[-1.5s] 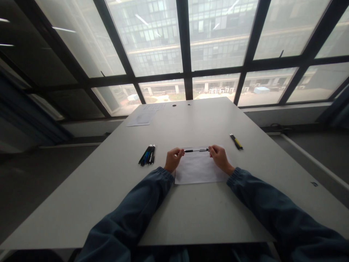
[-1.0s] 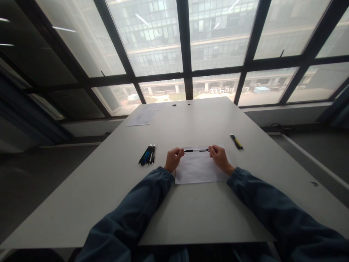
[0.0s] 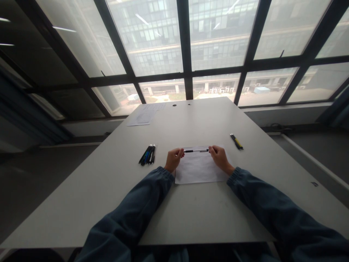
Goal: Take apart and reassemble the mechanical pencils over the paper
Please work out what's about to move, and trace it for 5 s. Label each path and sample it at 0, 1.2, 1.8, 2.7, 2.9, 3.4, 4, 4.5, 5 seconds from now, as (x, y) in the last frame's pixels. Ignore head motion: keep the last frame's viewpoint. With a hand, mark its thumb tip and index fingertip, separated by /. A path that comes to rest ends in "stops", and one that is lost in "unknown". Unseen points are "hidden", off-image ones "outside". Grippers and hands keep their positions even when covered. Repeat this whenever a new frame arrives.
left hand: (183, 149)/(184, 157) (183, 149)/(184, 158) (183, 149)/(183, 158) (183, 149)/(183, 158) (183, 149)/(183, 158) (183, 149)/(183, 158) (185, 151)/(185, 151) stops

